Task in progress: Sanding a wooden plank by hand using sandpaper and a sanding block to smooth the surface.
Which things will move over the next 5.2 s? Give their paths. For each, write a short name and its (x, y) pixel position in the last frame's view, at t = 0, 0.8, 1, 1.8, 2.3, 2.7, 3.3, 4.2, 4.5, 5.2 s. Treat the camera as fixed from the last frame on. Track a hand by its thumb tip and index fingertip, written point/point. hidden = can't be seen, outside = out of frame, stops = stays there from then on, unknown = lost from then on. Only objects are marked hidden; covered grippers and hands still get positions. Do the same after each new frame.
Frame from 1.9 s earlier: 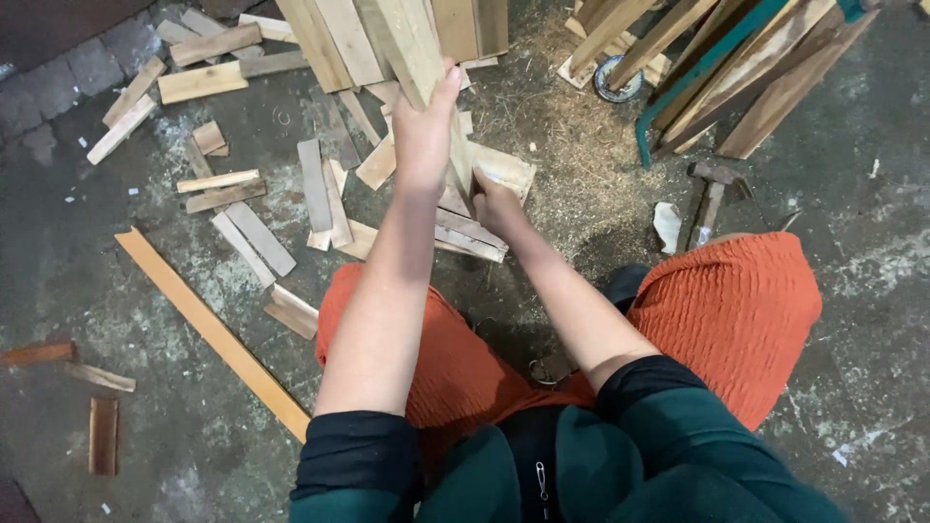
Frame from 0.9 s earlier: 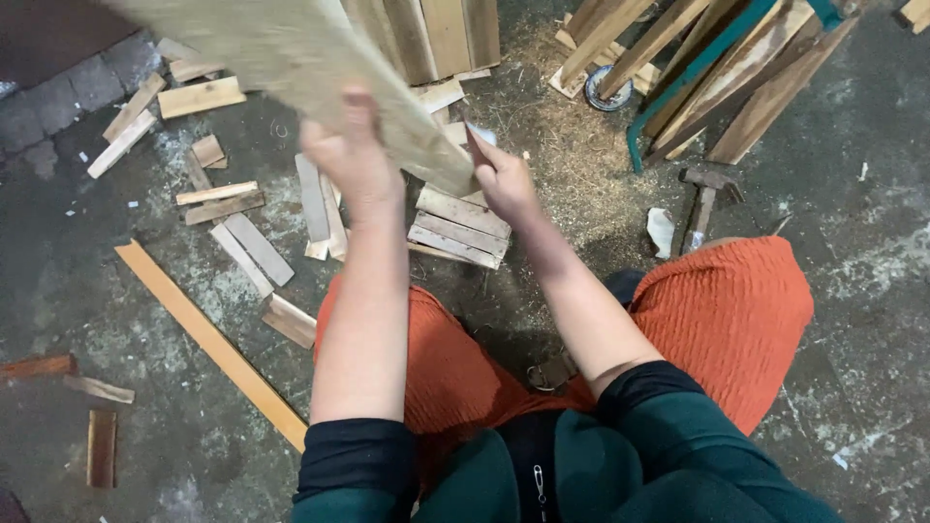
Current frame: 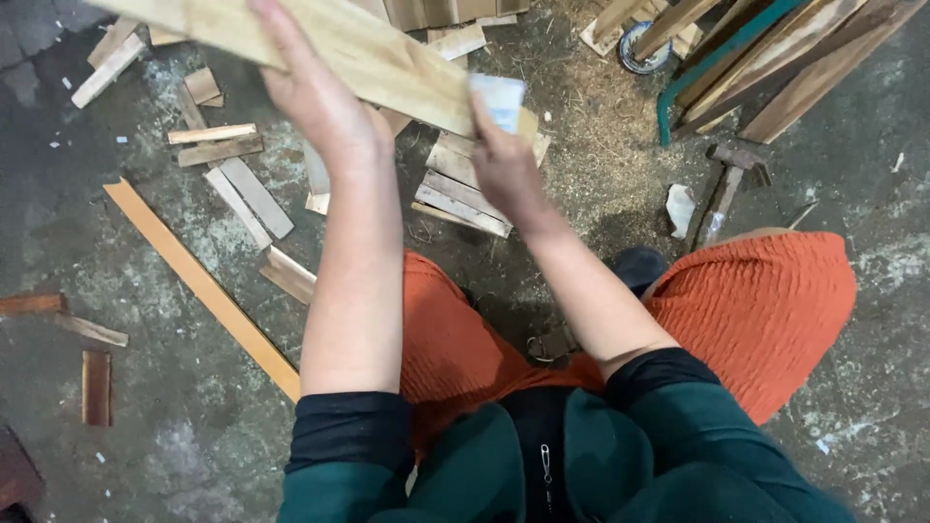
long pale wooden plank: (327, 44) (382, 77) (411, 50) (410, 33) (395, 38) (416, 40) (350, 32) (318, 47) (422, 33) (583, 50)
reddish sandpaper sheet: (497, 102) (500, 134) (481, 113) (451, 75) (411, 24) (484, 121) (550, 95) (536, 91) (481, 104) (548, 45)
left hand: (268, 18)/(289, 4) (324, 39)/(332, 42) outside/(415, 6) (444, 52)/outside (367, 42)/outside (447, 18)/outside (305, 12)/outside (223, 20)/outside (419, 8)/(415, 29) (497, 131)/(491, 139)
right hand: (478, 135)/(469, 85) (497, 164)/(487, 125) (488, 140)/(483, 102) (488, 155)/(478, 160) (426, 65)/outside (490, 141)/(474, 141) (536, 126)/(540, 78) (525, 131)/(524, 83) (480, 120)/(497, 38) (592, 69)/(599, 100)

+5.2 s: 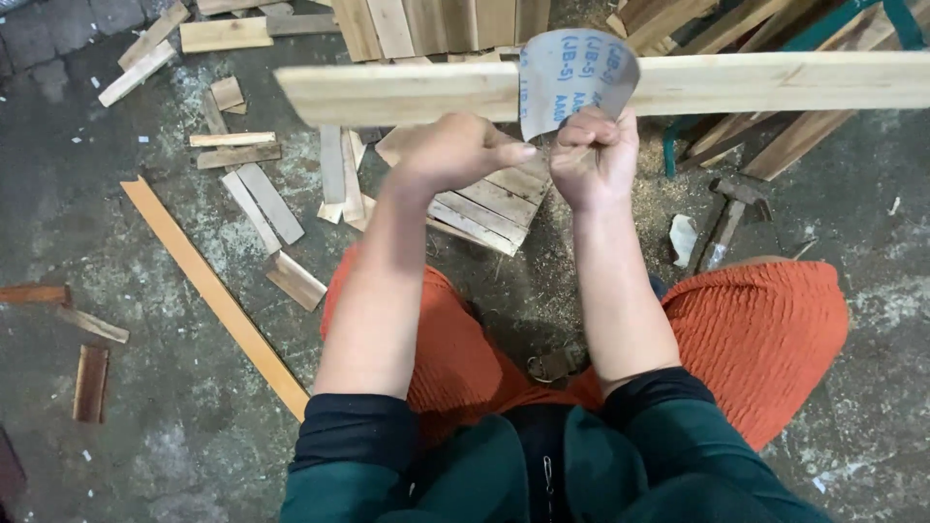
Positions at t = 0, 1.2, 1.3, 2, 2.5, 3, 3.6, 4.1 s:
long pale wooden plank: (610, 87) (433, 43) (446, 43) (465, 46) (342, 43) (331, 51) (306, 60) (319, 70)
reddish sandpaper sheet: (575, 80) (534, 36) (530, 35) (517, 140) (562, 110) (553, 95) (585, 121) (583, 129)
left hand: (524, 155)/(516, 163) (503, 66)/(487, 54) (509, 65)/(491, 53) (506, 69)/(504, 50) (364, 47)/(412, 6) (314, 52)/(312, 9) (250, 62)/(260, 10) (151, 89)/(208, 10)
right hand: (616, 105)/(620, 134) (486, 106)/(516, 59) (484, 108)/(512, 59) (507, 173)/(517, 124) (546, 153)/(548, 103) (535, 141)/(536, 95) (563, 153)/(571, 109) (594, 134)/(576, 122)

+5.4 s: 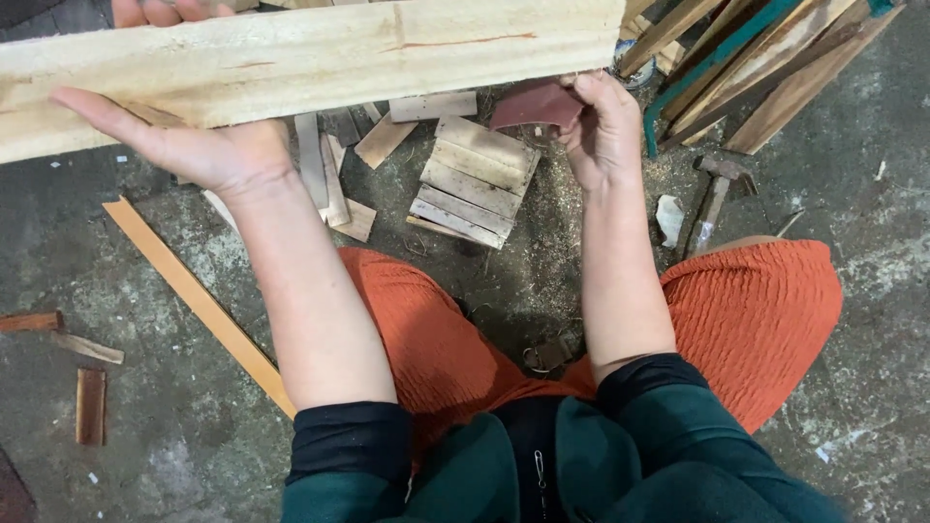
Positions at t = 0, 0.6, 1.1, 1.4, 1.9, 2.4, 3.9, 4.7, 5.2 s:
long pale wooden plank: (276, 65) (269, 69) (279, 73) (270, 78) (264, 78) (260, 83) (281, 83) (262, 46) outside
reddish sandpaper sheet: (538, 106) (581, 109) (548, 125) (580, 111) (544, 132) (532, 131) (498, 154) (507, 147) (684, 151)
left hand: (67, 113)/(119, 10) (64, 117)/(119, 13) (85, 115)/(135, 28) (95, 116)/(83, 40) (90, 130)/(79, 57) (104, 122)/(93, 67) (220, 78)/(246, 17) (275, 35)/outside (457, 32)/outside
right hand: (579, 76)/(577, 83) (588, 91)/(581, 94) (586, 78)/(580, 99) (576, 97)/(580, 112) (556, 95)/(558, 103) (566, 86)/(562, 106) (513, 128)/(514, 128) (501, 172)/(495, 178) (708, 181)/(751, 79)

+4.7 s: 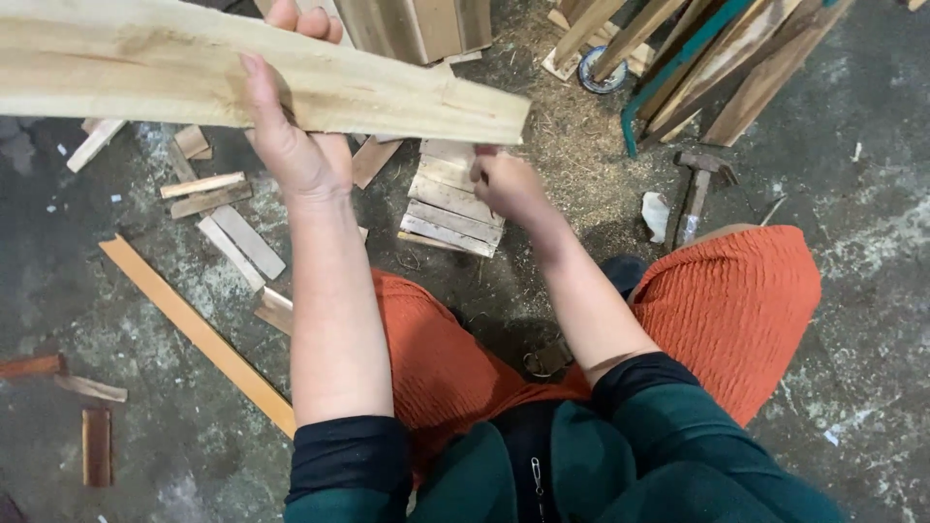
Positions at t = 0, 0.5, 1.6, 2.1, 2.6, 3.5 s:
long pale wooden plank: (240, 73) outside (333, 28) (384, 60) (436, 74) (322, 20)
reddish sandpaper sheet: (485, 157) (642, 145) hidden hidden hidden hidden
hand saw with long dark blade: hidden hidden outside outside outside (836, 56)
left hand: (251, 62)/(283, 11) (425, 51)/(412, 19) (436, 100)/(415, 75) (447, 82)/(424, 43) (437, 65)/(405, 17) (404, 50)/(371, 11)
right hand: (481, 181)/(476, 186) (669, 171)/(693, 74) unknown

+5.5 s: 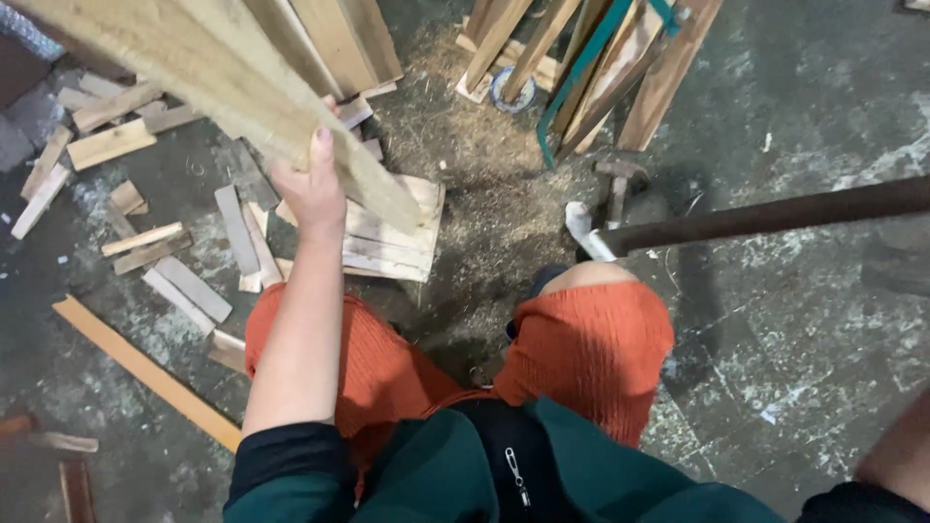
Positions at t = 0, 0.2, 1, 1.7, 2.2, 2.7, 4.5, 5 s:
long pale wooden plank: (269, 94) (277, 120) outside outside outside (421, 81) stops
hand saw with long dark blade: hidden (726, 250) (729, 255) (670, 225) (681, 206) (609, 239) hidden hidden
left hand: (321, 131)/(310, 113) (329, 143)/(322, 117) (537, 27)/(538, 0) outside outside (577, 211)/(598, 166) unknown

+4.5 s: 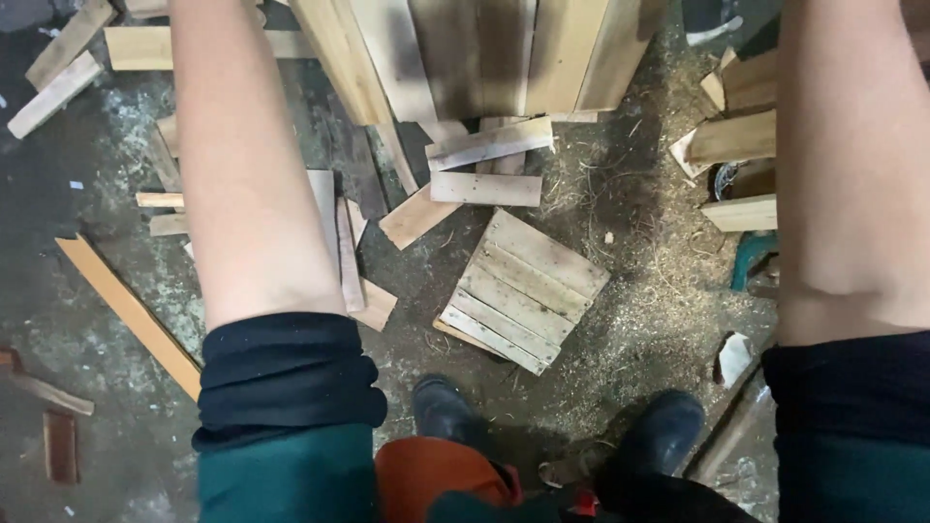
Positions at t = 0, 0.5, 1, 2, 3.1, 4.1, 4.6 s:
hand saw with long dark blade: hidden hidden (737, 279) (579, 273) outside (708, 271) (723, 294)
slatted wooden panel: hidden hidden (541, 177) (519, 225) (584, 266) (561, 230) (561, 230)

